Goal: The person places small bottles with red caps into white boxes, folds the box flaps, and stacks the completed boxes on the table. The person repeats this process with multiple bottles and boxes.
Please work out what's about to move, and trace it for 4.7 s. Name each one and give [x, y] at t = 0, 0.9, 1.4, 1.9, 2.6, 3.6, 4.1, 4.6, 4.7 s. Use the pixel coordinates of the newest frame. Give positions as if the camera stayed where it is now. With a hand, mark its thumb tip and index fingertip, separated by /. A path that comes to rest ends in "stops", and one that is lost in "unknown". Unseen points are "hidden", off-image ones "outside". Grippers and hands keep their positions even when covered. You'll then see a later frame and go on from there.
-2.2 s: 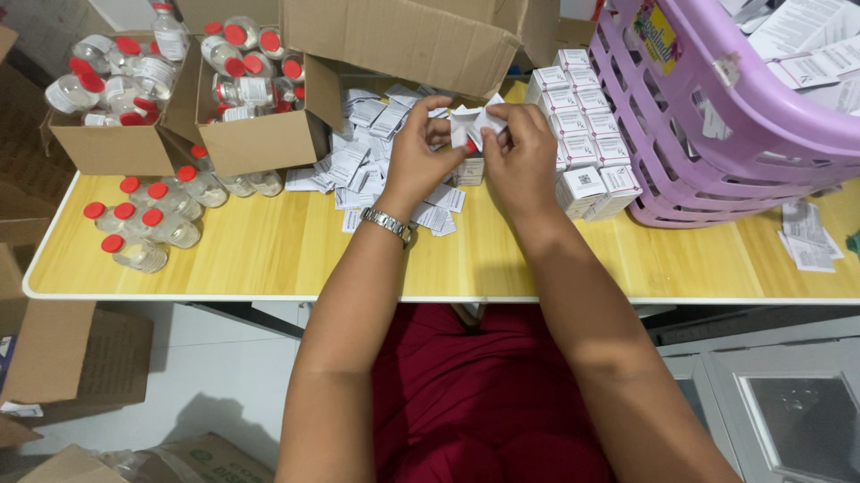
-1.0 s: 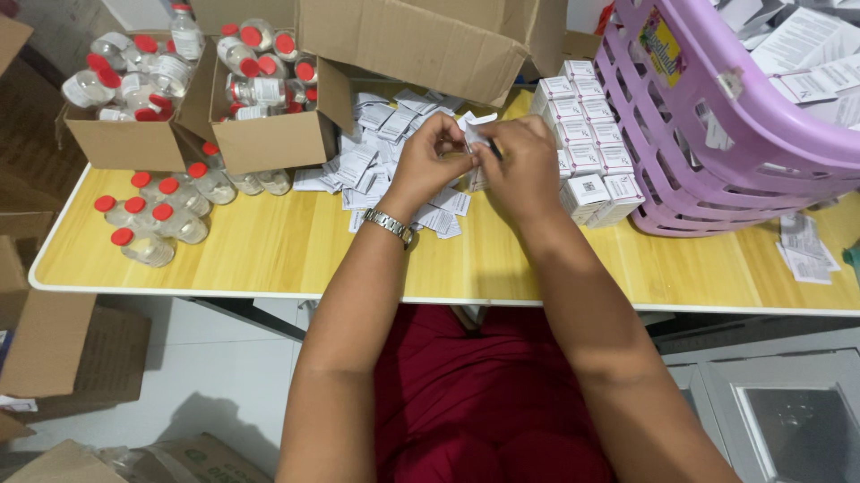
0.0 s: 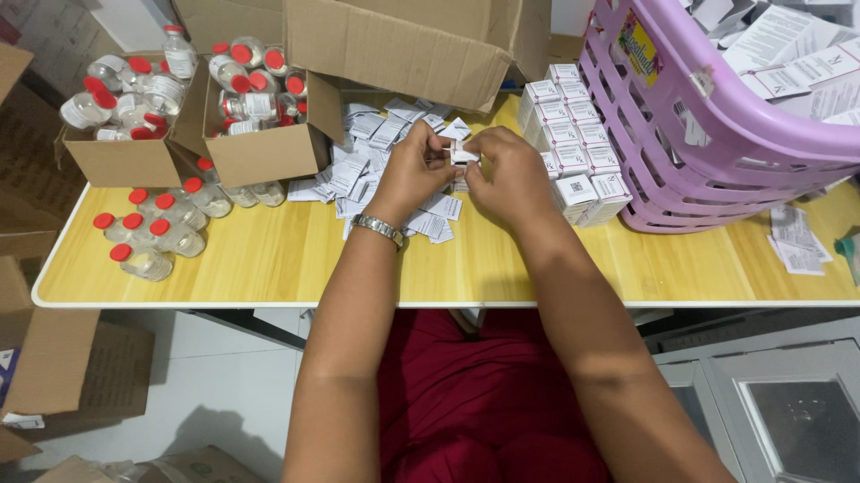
white medicine box: [462, 164] [456, 156] [479, 148] [498, 148] [525, 147] stops
small red-capped bottle: [267, 193] [267, 193] [267, 193] [267, 193] [267, 193] [294, 229] [390, 222] [400, 228] [400, 228]
left hand: [460, 169]/[441, 149] [454, 172]/[447, 159] [480, 151]/[472, 142] [514, 149]/[520, 127] [410, 176]/[408, 163] [304, 227]/[237, 202] [406, 234]/[366, 191] [541, 213]/[536, 177] [570, 219]/[570, 189]
right hand: [473, 164]/[470, 150] [465, 176]/[465, 169] [569, 134]/[564, 127] [545, 135]/[539, 127] [441, 212]/[445, 195] [442, 205]/[444, 187] [446, 189]/[448, 176] unknown

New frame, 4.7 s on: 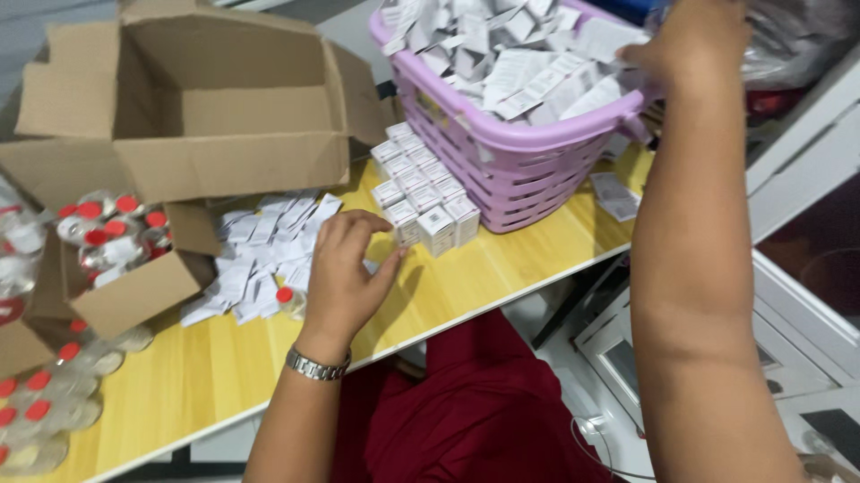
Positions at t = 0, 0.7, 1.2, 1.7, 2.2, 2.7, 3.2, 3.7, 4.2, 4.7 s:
white medicine box: [607, 42] [303, 178] [266, 213] [300, 228] [297, 235] [269, 228] [275, 231] [283, 247] [271, 230] [244, 228]
left hand: [397, 252]/[383, 230] [318, 218]/[243, 170] [271, 226]/[238, 208] [301, 252]/[296, 243] [300, 248]/[268, 231] [250, 241]/[232, 232] [279, 260]/[249, 236] [291, 265]/[267, 230] [272, 260]/[255, 206] [271, 247]/[219, 207]
right hand: [627, 55]/[678, 12] [336, 191]/[317, 148] [289, 251]/[287, 198] [312, 232]/[312, 215] [303, 241]/[298, 232] [293, 258]/[290, 212] [307, 242]/[317, 217] [312, 243]/[302, 234] [302, 254]/[297, 245] [299, 275]/[301, 251]

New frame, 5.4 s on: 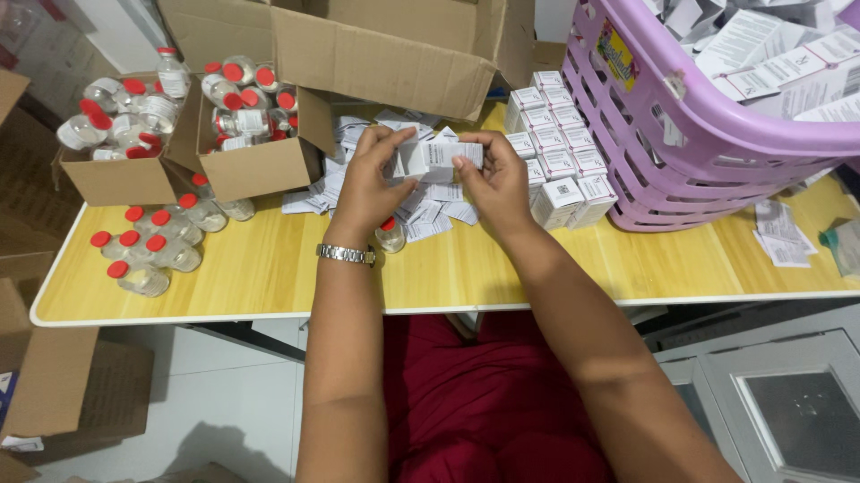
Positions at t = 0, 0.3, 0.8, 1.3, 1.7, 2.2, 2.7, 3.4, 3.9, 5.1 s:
white medicine box: [408, 158] [421, 166] [412, 160] [409, 170] [409, 150] [414, 142] [397, 139] [384, 130] [371, 130] [398, 156]
folded paper leaflet: [453, 154] [442, 153] [428, 157] [420, 164] [432, 152] [460, 137] [419, 124] [377, 135] [366, 137] hidden
left hand: [416, 187]/[413, 132] [428, 197]/[428, 141] [423, 183]/[419, 134] [425, 184]/[430, 142] [415, 175]/[408, 126] [415, 174]/[404, 121] [413, 163]/[391, 114] [396, 155]/[366, 108] [389, 153]/[356, 107] [416, 189]/[396, 126]
right hand: [452, 164]/[459, 143] [435, 166]/[447, 141] [417, 171]/[430, 150] [420, 173]/[429, 160] [450, 163]/[461, 130] [445, 155]/[460, 135] [408, 121]/[423, 111] [406, 141]/[411, 135] [396, 226]/[394, 205] [401, 160]/[403, 150]

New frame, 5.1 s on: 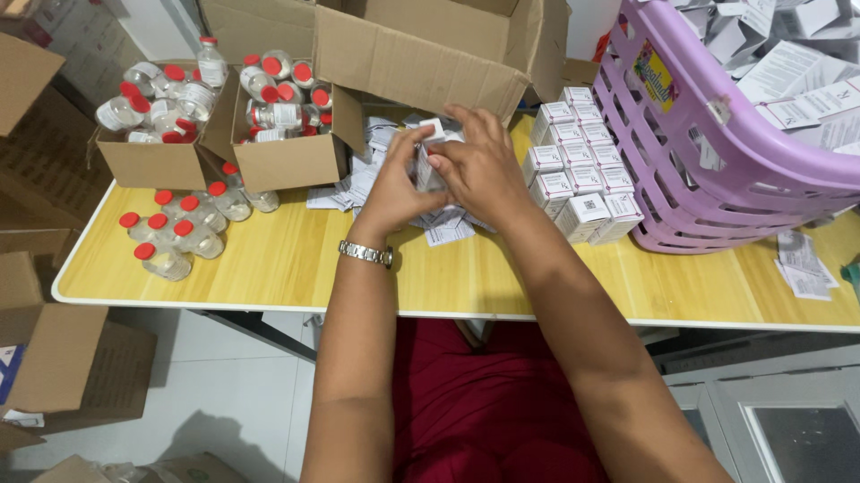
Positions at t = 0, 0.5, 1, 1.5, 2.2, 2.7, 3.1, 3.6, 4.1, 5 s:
white medicine box: [431, 158] [445, 148] [439, 158] [441, 163] [436, 165] [517, 127] [522, 155] [537, 127] stops
left hand: [445, 192]/[431, 128] [445, 169]/[433, 158] [451, 169]/[432, 147] [457, 167]/[429, 135] [449, 164]/[425, 135] [441, 157]/[427, 146] [436, 156]/[426, 152] [483, 181]/[481, 176] [528, 201]/[528, 198] [521, 195]/[500, 146]
right hand: [434, 162]/[436, 153] [450, 159]/[471, 116] [442, 166]/[439, 132] [454, 155]/[442, 126] [439, 168]/[431, 133] [532, 126]/[504, 101] [518, 146]/[514, 136] [615, 141]/[608, 91] outside [742, 48]/[785, 23]

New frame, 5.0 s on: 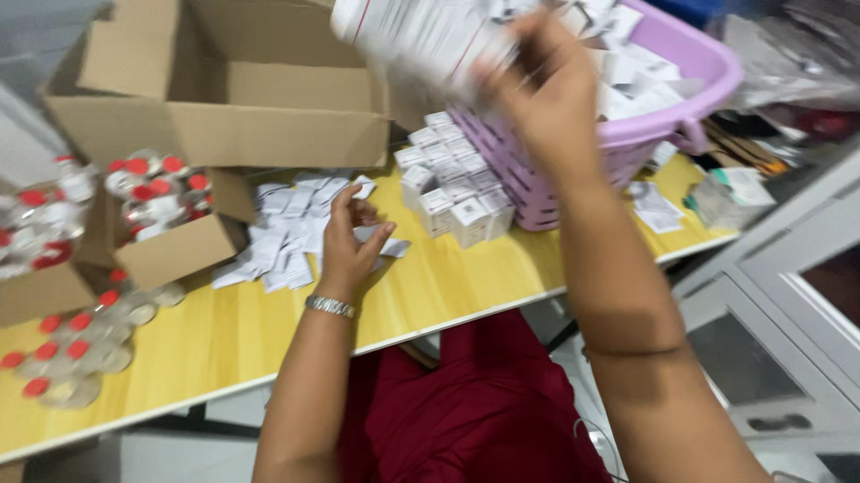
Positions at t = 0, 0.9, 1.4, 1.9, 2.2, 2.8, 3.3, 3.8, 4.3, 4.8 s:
white medicine box: [423, 38] [311, 196] [318, 185] [311, 184] [310, 184] [313, 185] [318, 185] [320, 189] [324, 206] [361, 193]
left hand: [392, 225]/[361, 188] [326, 203]/[306, 178] [335, 214]/[295, 174] [326, 213]/[292, 180] [325, 213]/[295, 178] [316, 211]/[297, 176] [322, 213]/[302, 178] [326, 217]/[305, 180] [340, 230]/[306, 192] [353, 220]/[354, 205]
right hand: [484, 77]/[503, 55] [347, 218]/[343, 195] [349, 213]/[346, 186] [348, 222]/[342, 205] [342, 227]/[335, 212] [349, 219]/[344, 211] [342, 228]/[345, 219] [340, 227]/[343, 222] [336, 238]/[348, 185] [373, 187]/[354, 171]

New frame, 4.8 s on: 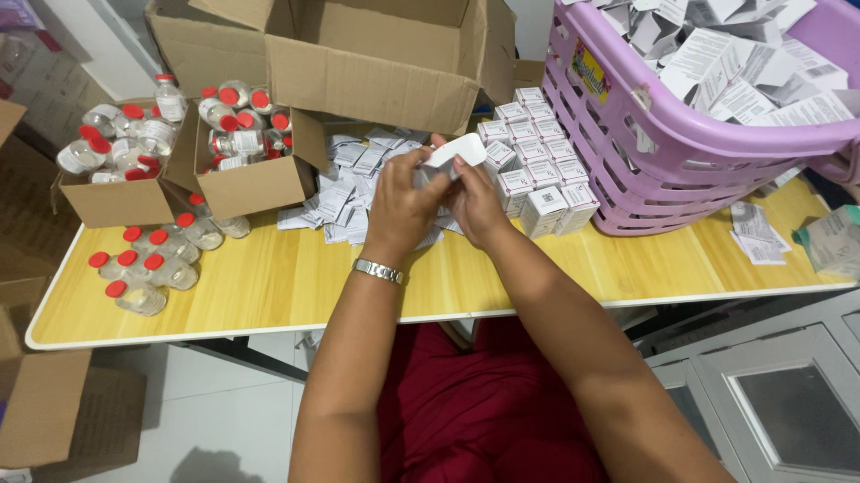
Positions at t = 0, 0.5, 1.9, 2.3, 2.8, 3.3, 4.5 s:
white medicine box: [447, 161] [444, 175] [340, 143] [382, 155] [423, 176] stops
folded paper leaflet: hidden hidden [430, 204] [429, 195] [448, 154] [448, 157] [438, 175]
left hand: [434, 187]/[442, 172] [444, 203]/[438, 167] [369, 162]/[314, 132] [391, 180]/[357, 138] [414, 201]/[414, 155] [418, 201]/[420, 160] [443, 205]/[410, 165]
right hand: [460, 157]/[441, 136] [460, 173]/[455, 130] [423, 212]/[420, 197] [429, 196]/[426, 189] [455, 162]/[473, 126] [460, 173]/[446, 167] [445, 172]/[449, 166]

